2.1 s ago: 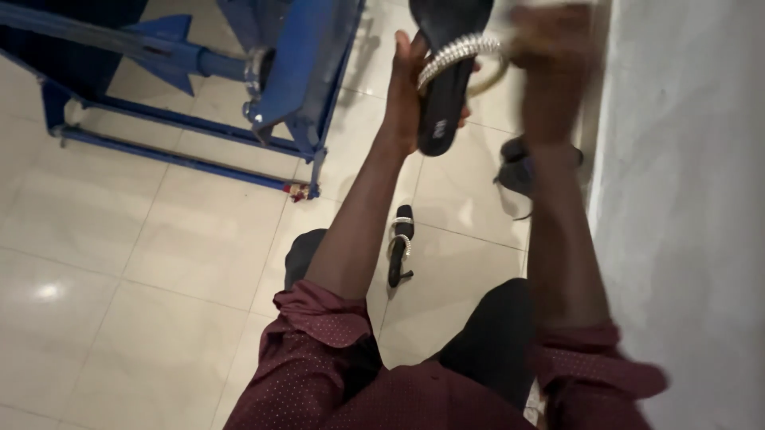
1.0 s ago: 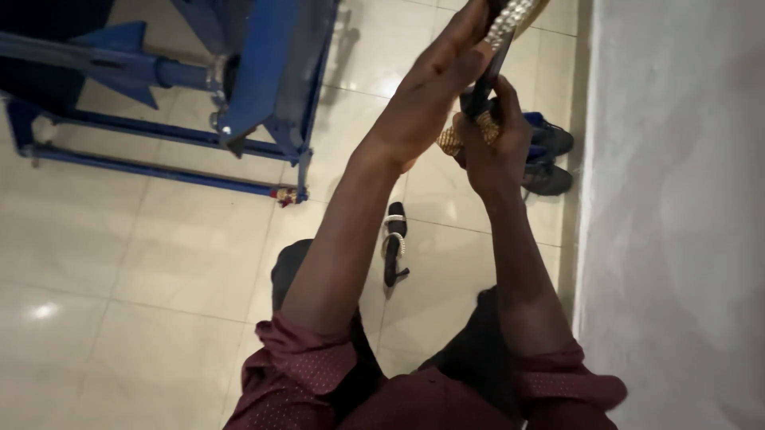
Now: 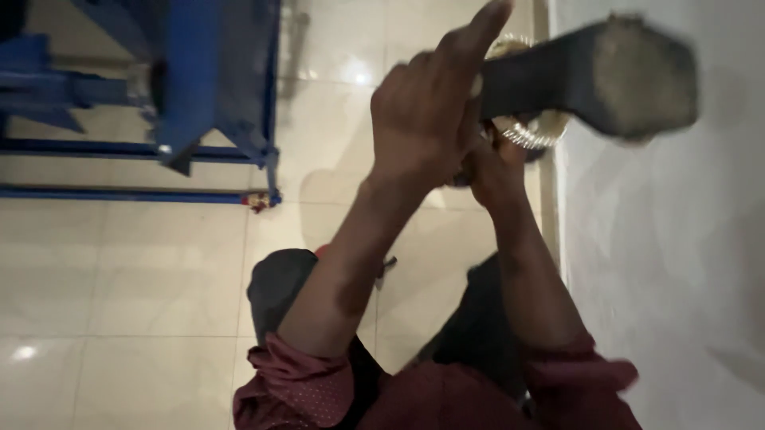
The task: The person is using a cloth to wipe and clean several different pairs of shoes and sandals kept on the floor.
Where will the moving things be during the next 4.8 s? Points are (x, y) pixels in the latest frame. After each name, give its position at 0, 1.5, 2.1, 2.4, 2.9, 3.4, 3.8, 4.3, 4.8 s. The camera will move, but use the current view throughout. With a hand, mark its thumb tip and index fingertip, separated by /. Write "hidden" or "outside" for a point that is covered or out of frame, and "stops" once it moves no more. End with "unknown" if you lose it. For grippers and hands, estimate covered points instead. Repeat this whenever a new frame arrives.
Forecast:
black heeled sandal with pearl straps: (568, 78) outside outside outside (468, 4) outside outside outside outside
yellow and blue patterned cloth: (466, 170) (450, 112) (466, 109) (455, 111) (460, 137) (452, 135) (438, 132) (440, 116) (477, 131)
left hand: (469, 76)/(492, 13) (294, 18)/outside (290, 8)/outside (282, 18)/outside (272, 33)/outside (257, 27)/outside (282, 10)/outside (350, 38)/(390, 38) (374, 37)/(417, 41)
right hand: (466, 126)/(464, 117) (439, 89)/(458, 56) (472, 84)/(529, 8) (467, 79)/outside (487, 69)/(503, 59) (464, 76)/(487, 35) (432, 89)/outside (442, 76)/(459, 10) (474, 87)/(475, 78)

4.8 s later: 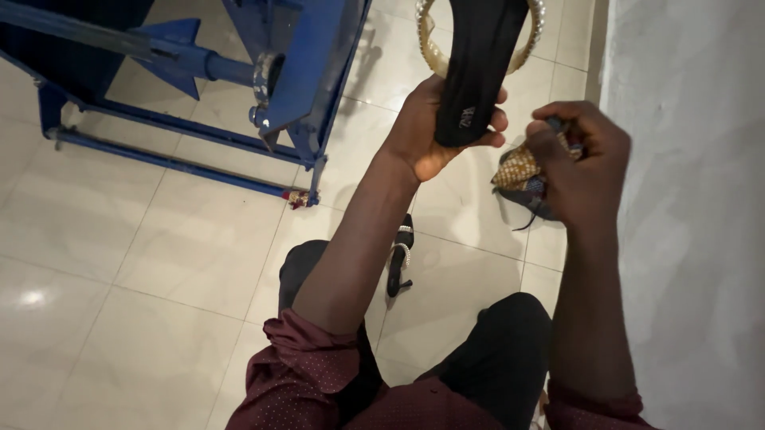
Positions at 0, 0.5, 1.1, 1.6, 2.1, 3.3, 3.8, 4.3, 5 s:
black heeled sandal with pearl straps: (484, 36) (526, 75) (526, 127) (522, 172) (524, 182) (495, 187) (498, 153) (483, 128) (422, 153)
yellow and blue patterned cloth: (532, 165) (520, 175) (491, 203) (480, 228) (487, 235) (465, 248) (563, 203) (568, 92) (552, 125)
left hand: (459, 70)/(496, 80) (492, 98)/(516, 104) (499, 130)/(504, 111) (497, 166)/(494, 158) (501, 177)/(496, 175) (510, 190)/(480, 153) (508, 140)/(503, 136) (481, 102)/(482, 97) (426, 118)/(421, 89)
right hand: (538, 127)/(540, 120) (520, 144)/(543, 101) (494, 173)/(503, 160) (492, 205)/(496, 203) (496, 217)/(502, 209) (476, 229)/(481, 220) (576, 184)/(585, 183) (561, 88)/(572, 74) (546, 129)/(581, 100)

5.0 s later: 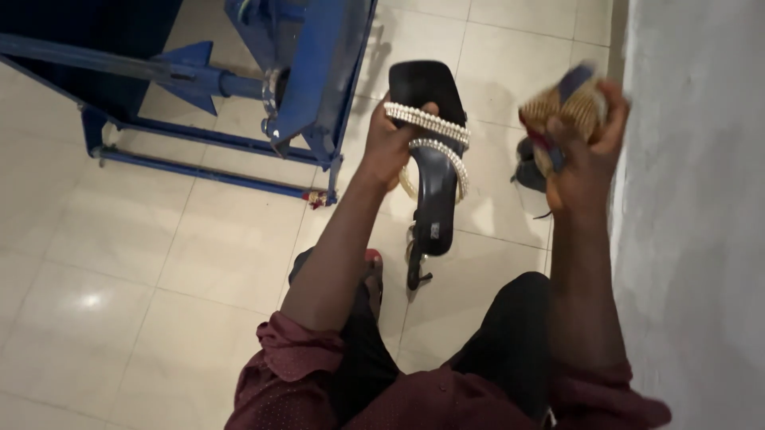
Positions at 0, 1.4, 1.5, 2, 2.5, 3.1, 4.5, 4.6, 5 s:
black heeled sandal with pearl straps: (433, 149) (445, 158) (436, 141) (479, 192) (549, 250) (556, 272) (594, 234) stops
black heeled sandal with pearl straps: (415, 257) (415, 257) (415, 257) (415, 257) (415, 257) (415, 257) (493, 189) (508, 193) (501, 202)
yellow and blue patterned cloth: (562, 113) (466, 112) (468, 129) (438, 264) (505, 263) (506, 284) (542, 212) (558, 213) (569, 216)
left hand: (435, 115)/(429, 87) (433, 113)/(442, 77) (420, 104)/(421, 76) (487, 166)/(481, 159) (468, 230)/(463, 222) (489, 244)/(488, 237) (483, 199)/(485, 191) (499, 200)/(502, 188) (496, 212)/(497, 206)
right hand: (555, 118)/(592, 85) (474, 118)/(473, 82) (477, 145)/(468, 120) (435, 240)/(427, 233) (521, 253)/(514, 260) (528, 277)/(518, 275) (546, 210)/(553, 205) (573, 206)/(577, 200) (591, 206)/(585, 210)

